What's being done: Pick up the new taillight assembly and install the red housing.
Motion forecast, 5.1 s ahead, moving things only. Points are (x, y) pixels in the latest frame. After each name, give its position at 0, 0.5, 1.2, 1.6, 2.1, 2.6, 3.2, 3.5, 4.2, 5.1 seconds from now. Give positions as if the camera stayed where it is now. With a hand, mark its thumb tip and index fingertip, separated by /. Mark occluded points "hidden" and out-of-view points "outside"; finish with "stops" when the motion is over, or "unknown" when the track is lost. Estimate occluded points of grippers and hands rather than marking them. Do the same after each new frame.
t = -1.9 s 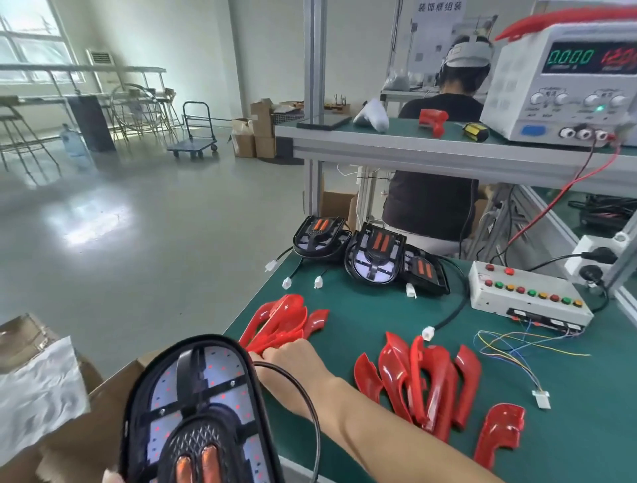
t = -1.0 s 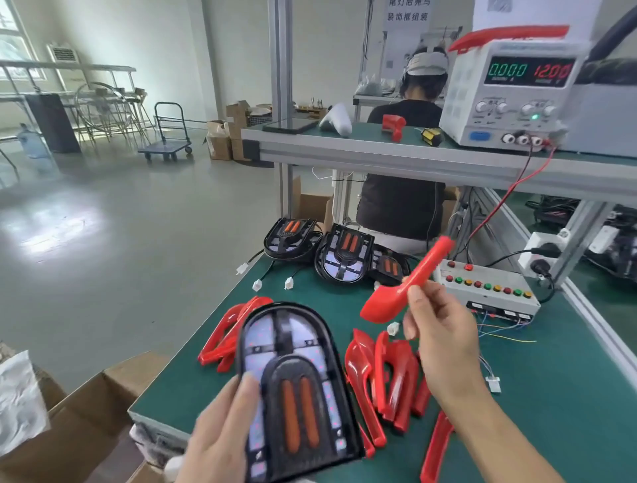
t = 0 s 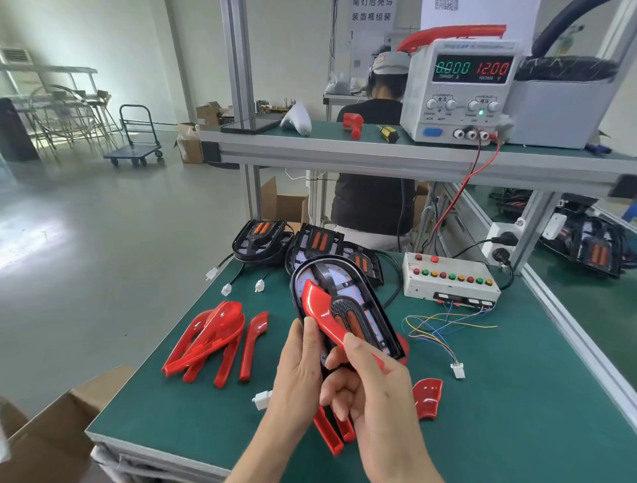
black taillight assembly with cable: (346, 314) (343, 319) (338, 320) (337, 321) (335, 322) (334, 322) (336, 324) (326, 327) (338, 322) (329, 327)
curved red housing piece: (336, 327) (321, 324) (311, 325) (309, 326) (305, 326) (304, 326) (307, 327) (300, 330) (309, 325) (297, 333)
left hand: (310, 320)/(321, 346) (309, 331)/(323, 353) (301, 334)/(327, 327) (306, 332)/(325, 341) (294, 329)/(326, 331) (295, 335)/(333, 336) (323, 341)/(335, 351) (294, 330)/(310, 315) (320, 329)/(328, 317) (276, 290)/(318, 298)
right hand: (337, 337)/(324, 364) (330, 356)/(323, 349) (321, 349)/(327, 342) (318, 352)/(325, 357) (319, 352)/(326, 346) (321, 353)/(327, 347) (317, 355)/(325, 362) (343, 370)/(339, 355) (331, 361)/(326, 352) (323, 374)/(330, 358)

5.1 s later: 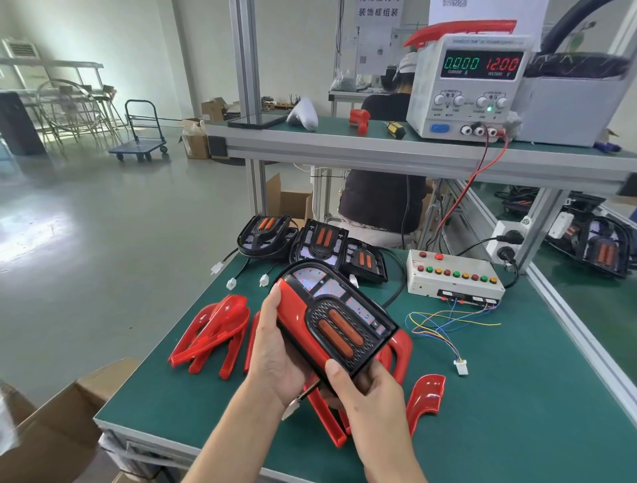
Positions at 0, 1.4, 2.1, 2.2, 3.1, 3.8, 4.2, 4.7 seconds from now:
black taillight assembly with cable: (333, 321) (336, 322) (339, 317) (340, 318) (343, 320) (343, 321) (317, 319) (339, 316)
curved red housing piece: (302, 327) (304, 328) (308, 322) (309, 323) (311, 324) (313, 323) (292, 327) (312, 318)
left hand: (282, 283)/(323, 292) (293, 292)/(325, 297) (323, 308)/(333, 302) (327, 320)/(332, 307) (323, 317)/(333, 305) (326, 331)/(328, 314) (295, 313)/(320, 310) (317, 314)/(332, 307)
right hand: (328, 367)/(334, 352) (326, 366)/(330, 358) (331, 358)/(333, 350) (331, 357)/(330, 352) (324, 368)/(335, 354) (325, 361)/(329, 354) (345, 385)/(349, 383) (401, 402)/(427, 404)

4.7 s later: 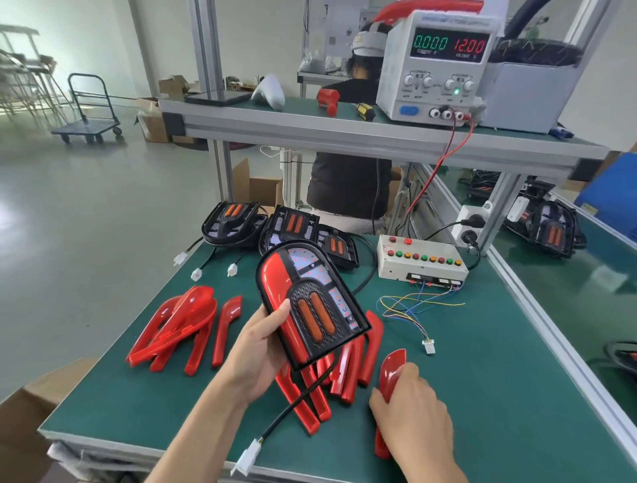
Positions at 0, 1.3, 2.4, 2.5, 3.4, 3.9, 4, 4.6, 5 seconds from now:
black taillight assembly with cable: (311, 304) (323, 315) (318, 311) (320, 312) (334, 323) (335, 326) (335, 326) (332, 330) (345, 341)
curved red housing piece: (283, 307) (303, 316) (293, 315) (296, 315) (305, 329) (306, 332) (306, 332) (305, 337) (321, 343)
curved red housing piece: (388, 388) (340, 295) (343, 297) (346, 298) (359, 302) (360, 306) (359, 306) (355, 308) (363, 309)
left hand: (288, 303)/(304, 295) (318, 317)/(324, 302) (304, 311)/(316, 307) (308, 313)/(316, 305) (339, 272)/(327, 272) (334, 281)/(326, 274) (335, 280)/(327, 274) (331, 289)/(325, 278) (338, 296)/(345, 290)
right hand: (373, 385)/(397, 385) (340, 289)/(358, 260) (359, 320)/(345, 307) (359, 320)/(345, 311) (369, 328)/(364, 305) (367, 336)/(362, 312) (368, 336)/(363, 312) (365, 331)/(363, 314) (347, 290)/(344, 298)

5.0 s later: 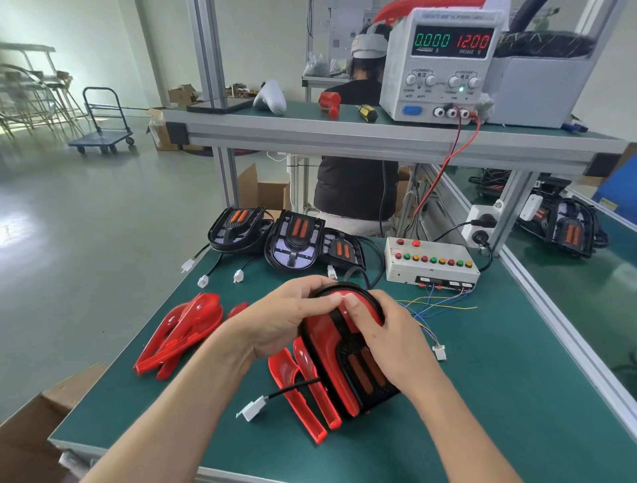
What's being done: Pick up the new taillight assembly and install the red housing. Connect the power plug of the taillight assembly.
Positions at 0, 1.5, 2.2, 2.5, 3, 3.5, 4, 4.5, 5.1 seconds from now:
black taillight assembly with cable: (350, 349) (339, 337) (339, 335) (344, 348) (490, 387) (488, 387) (490, 385) (493, 399) (493, 399)
curved red housing piece: (325, 352) (310, 346) (310, 342) (315, 349) (466, 362) (459, 367) (463, 368) (467, 380) (467, 380)
curved red housing piece: (366, 317) (360, 314) (363, 315) (368, 326) (521, 383) (521, 384) (522, 379) (526, 397) (531, 419)
white test connector with colored wires: (439, 353) (439, 353) (439, 353) (439, 353) (439, 353) (439, 353) (439, 353) (444, 355) (428, 329)
left hand: (342, 303)/(349, 296) (319, 285)/(328, 286) (316, 281)/(323, 290) (332, 273)/(336, 291) (300, 355)/(287, 368) outside (492, 479)/(475, 479) (421, 331)/(426, 353) (420, 347)/(432, 360)
right hand: (350, 296)/(349, 305) (375, 323)/(364, 344) (384, 332)/(362, 329) (379, 348)/(370, 351) (507, 408)/(486, 417) (511, 397)/(497, 426) (522, 395)/(521, 431) (443, 333)/(439, 335) (415, 313)/(422, 328)

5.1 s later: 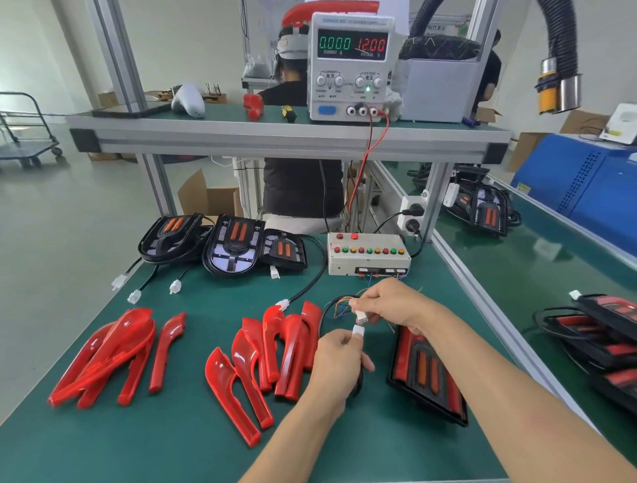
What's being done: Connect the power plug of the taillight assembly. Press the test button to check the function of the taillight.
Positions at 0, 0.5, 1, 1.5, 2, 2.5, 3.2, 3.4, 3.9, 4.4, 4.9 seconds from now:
black taillight assembly with cable: (423, 370) (423, 370) (423, 370) (423, 370) (423, 370) (423, 370) (423, 370) (423, 370) (413, 336) (412, 329) (412, 329)
curved red housing piece: (402, 357) (402, 357) (402, 357) (402, 357) (402, 357) (402, 357) (402, 357) (402, 357) (389, 326) (389, 321) (388, 320)
curved red housing piece: (451, 388) (451, 388) (451, 388) (451, 388) (451, 388) (451, 388) (451, 388) (451, 388) (438, 327) (436, 321) (437, 322)
white test connector with colored wires: (361, 316) (360, 314) (361, 316) (362, 319) (365, 313) (365, 320) (387, 341) (389, 341) hidden hidden hidden
left hand: (353, 334)/(363, 344) (361, 329)/(371, 336) (378, 332)/(366, 336) (368, 337)/(360, 339) (369, 327)/(363, 331) (372, 331)/(363, 338) (380, 332)/(373, 335) (384, 309)/(380, 331) (381, 313)/(372, 337) (336, 263)/(342, 252) (336, 266)/(341, 253)
right hand: (347, 302)/(354, 316) (348, 302)/(353, 310) (349, 303)/(356, 310) (352, 305)/(360, 311) (359, 296)/(360, 310) (358, 304)/(362, 320) (476, 298)/(466, 322) (466, 368)/(460, 394) (443, 342)/(429, 345) (444, 335)/(431, 332) (444, 336)/(432, 332)

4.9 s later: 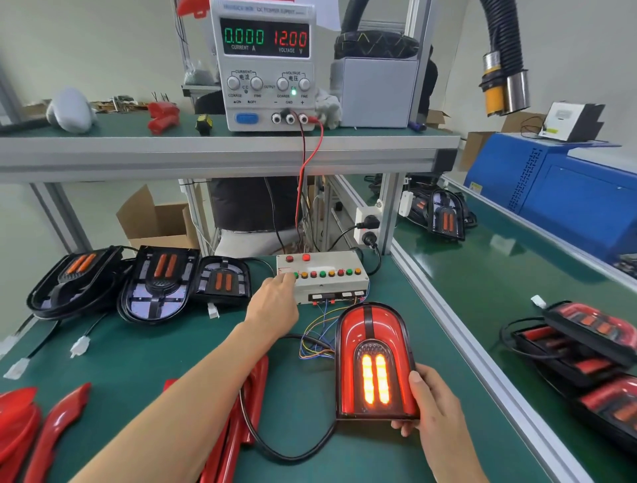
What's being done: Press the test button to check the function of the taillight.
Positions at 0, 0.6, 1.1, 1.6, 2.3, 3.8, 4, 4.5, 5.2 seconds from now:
left hand: (283, 298)/(289, 281) (282, 297)/(289, 281) (290, 301)/(303, 269) (295, 299)/(302, 272) (296, 298)/(302, 272) (333, 294)/(348, 265) (334, 293)/(349, 266) (333, 302)/(342, 267) (328, 294)/(340, 264)

